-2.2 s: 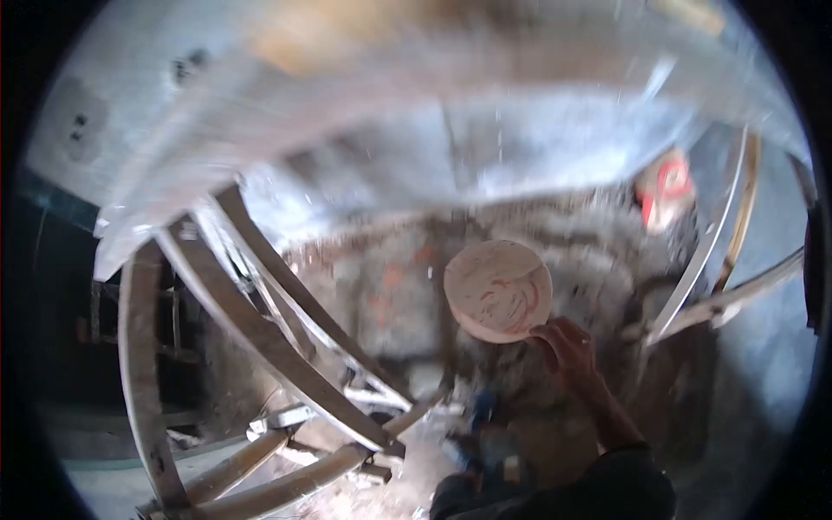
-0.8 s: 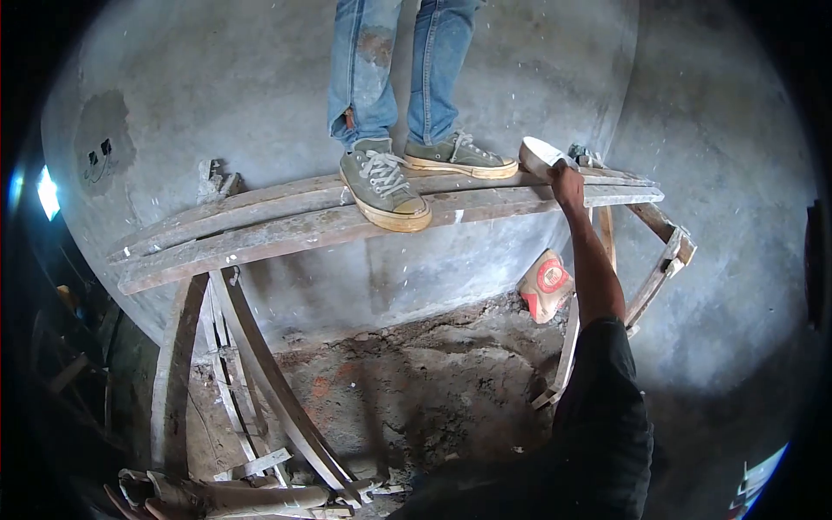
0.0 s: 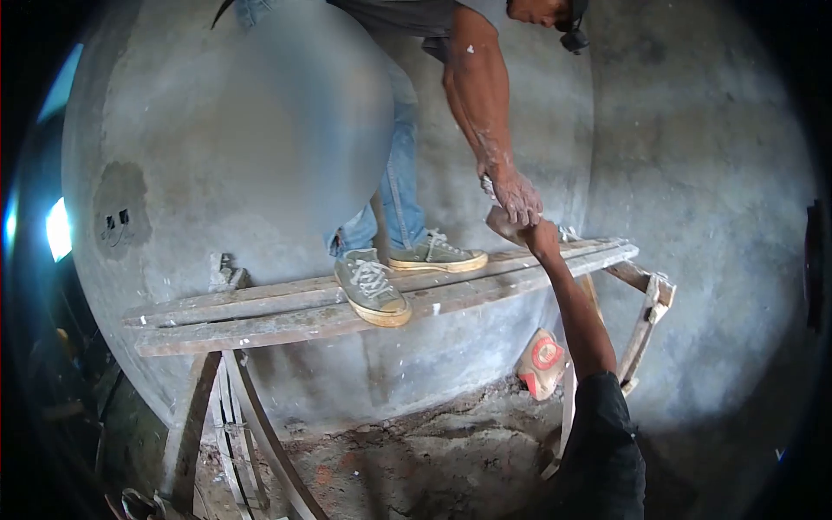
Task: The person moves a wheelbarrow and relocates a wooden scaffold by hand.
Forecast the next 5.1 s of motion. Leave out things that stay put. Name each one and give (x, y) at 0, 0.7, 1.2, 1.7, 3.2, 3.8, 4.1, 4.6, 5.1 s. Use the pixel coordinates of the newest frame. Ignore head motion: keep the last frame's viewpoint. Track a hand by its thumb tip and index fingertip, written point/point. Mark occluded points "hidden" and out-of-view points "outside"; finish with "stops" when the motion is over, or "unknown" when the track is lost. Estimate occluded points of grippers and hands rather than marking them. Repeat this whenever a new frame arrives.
right hand: (522, 233)/(528, 227) (550, 237)/(550, 235) (518, 264)/(519, 256) (502, 367)/(509, 355) outside outside unknown

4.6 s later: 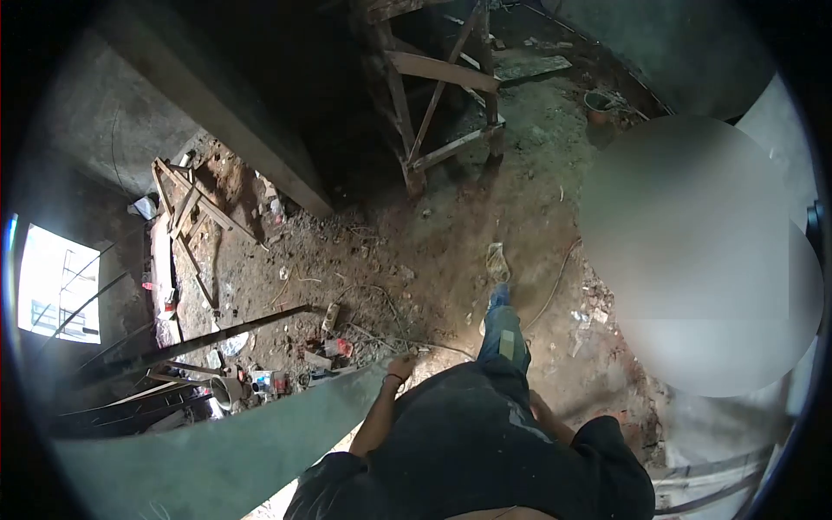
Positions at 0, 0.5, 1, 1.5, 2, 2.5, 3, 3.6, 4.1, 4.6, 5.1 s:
slatted wooden scaffold table: (438, 75) (438, 75) (438, 75) (438, 75) (418, 22) (428, 22) (458, 30) (461, 36) (466, 20) (458, 11) outside
left hand: (415, 360)/(413, 356) (442, 260)/(439, 264) (419, 194)/(414, 202) (345, 6)/(352, 12) outside/(368, 2) outside/(363, 2) (371, 3)/(381, 6) (362, 6)/(372, 5) outside outside outside
right hand: (513, 399)/(517, 398) (580, 222)/(581, 222) (533, 180)/(532, 179) outside outside outside outside outside/(505, 3) outside outside outside

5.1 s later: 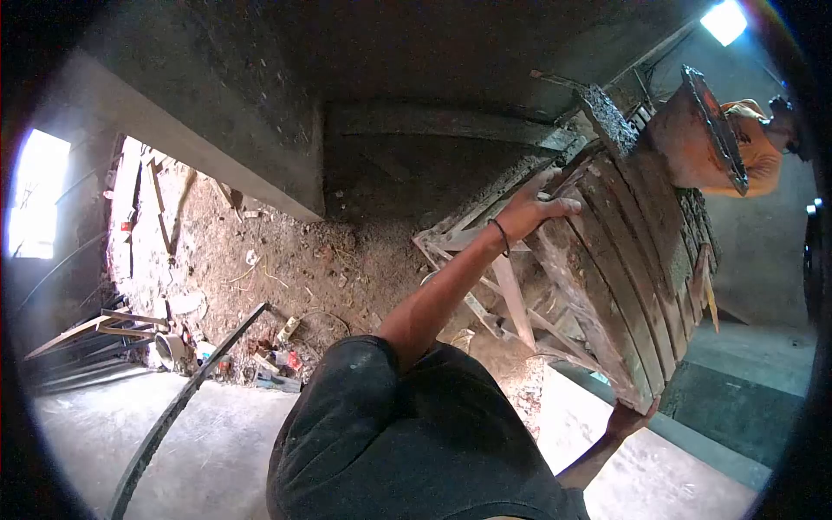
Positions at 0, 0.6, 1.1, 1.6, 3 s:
slatted wooden scaffold table: (618, 266) (628, 275) (636, 270) (633, 273) (591, 259)
wooden plastering float: (633, 162) (633, 162) (633, 162) (633, 162) (622, 177)
left hand: (576, 208)/(563, 172) (580, 218)/(570, 182) (602, 231)/(598, 199) (597, 233)/(599, 208) (703, 259)/(717, 252)
right hand: (656, 401)/(653, 383) (657, 412)/(659, 394) (661, 420)/(662, 402) (672, 436)/(663, 417) (623, 438)/(624, 435)

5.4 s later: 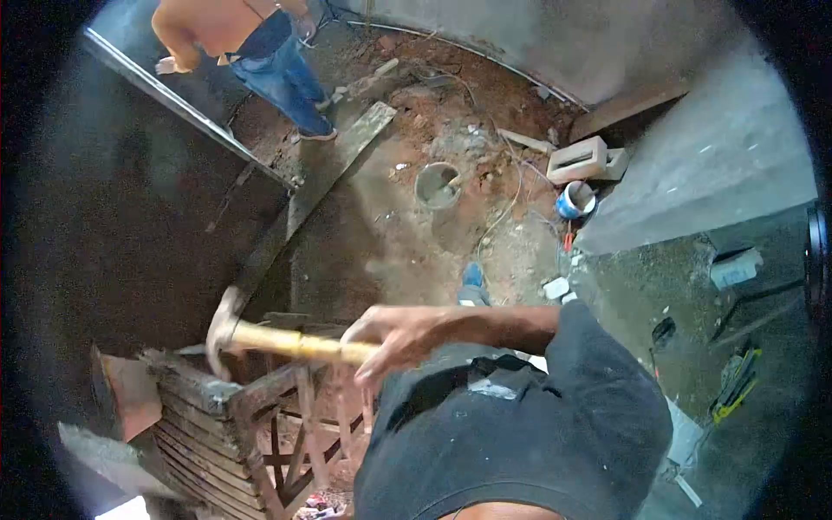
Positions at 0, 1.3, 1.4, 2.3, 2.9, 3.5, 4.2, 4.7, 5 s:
orange mortar bucket: (126, 394) (126, 394) (126, 394) (126, 394) (126, 394) (126, 394) (123, 409) (89, 413) (84, 404)

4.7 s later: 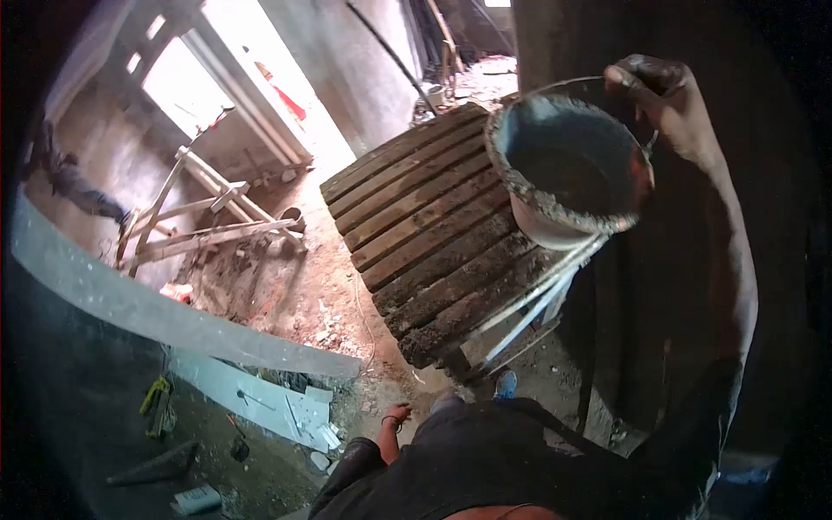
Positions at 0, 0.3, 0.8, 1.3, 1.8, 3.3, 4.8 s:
slatted wooden scaffold table: (449, 234) (449, 234) (449, 234) (449, 234) (449, 234) (449, 234) (478, 250)
orange mortar bucket: (566, 169) (570, 205) (513, 514) outside outside outside hidden
left hand: (412, 405)/(412, 403) (395, 383)/(397, 380) (358, 397)/(358, 397) (411, 406)/(414, 404) (389, 458)/(402, 453) (341, 405)/(345, 396) (409, 129)/(422, 139)
right hand: (612, 73)/(611, 80) (637, 67)/(640, 85) (589, 516)/(599, 509) outside outside outside/(465, 517) (428, 389)/(459, 398)

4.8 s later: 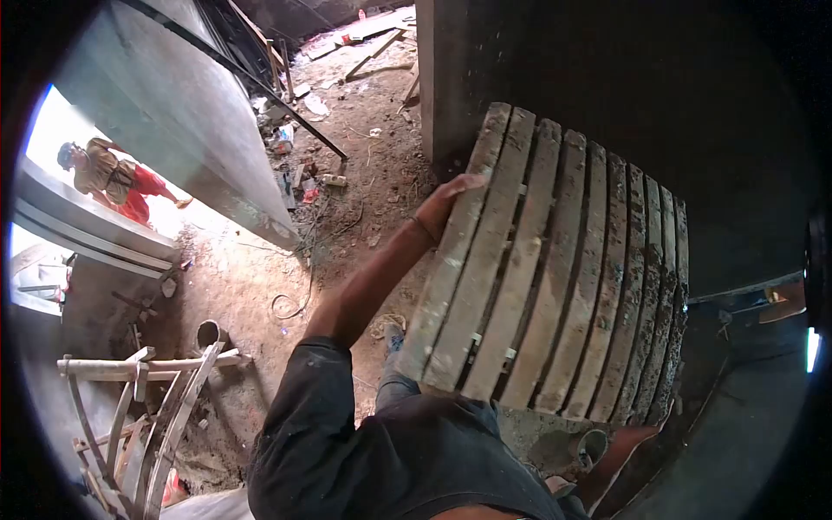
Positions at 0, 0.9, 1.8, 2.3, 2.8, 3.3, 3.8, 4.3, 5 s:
slatted wooden scaffold table: (559, 279) (432, 243) (393, 257) (383, 233) (388, 242) (375, 233) (384, 247) (394, 220) (403, 216)
left hand: (473, 176)/(489, 183) (251, 268)/(273, 253) (239, 348)/(260, 316) (235, 357)/(249, 319) (239, 357)/(256, 319) (206, 352)/(231, 312) (206, 398)/(235, 348) (218, 386)/(238, 340) (234, 364)/(256, 322)
right hand: (664, 423)/(667, 407) (634, 256)/(627, 239) (600, 155)/(567, 148) (587, 67)/(547, 68) (587, 73)/(568, 59) (585, 57)/(555, 56) (635, 92)/(601, 84) (640, 99)/(613, 90) (644, 169)/(615, 168)

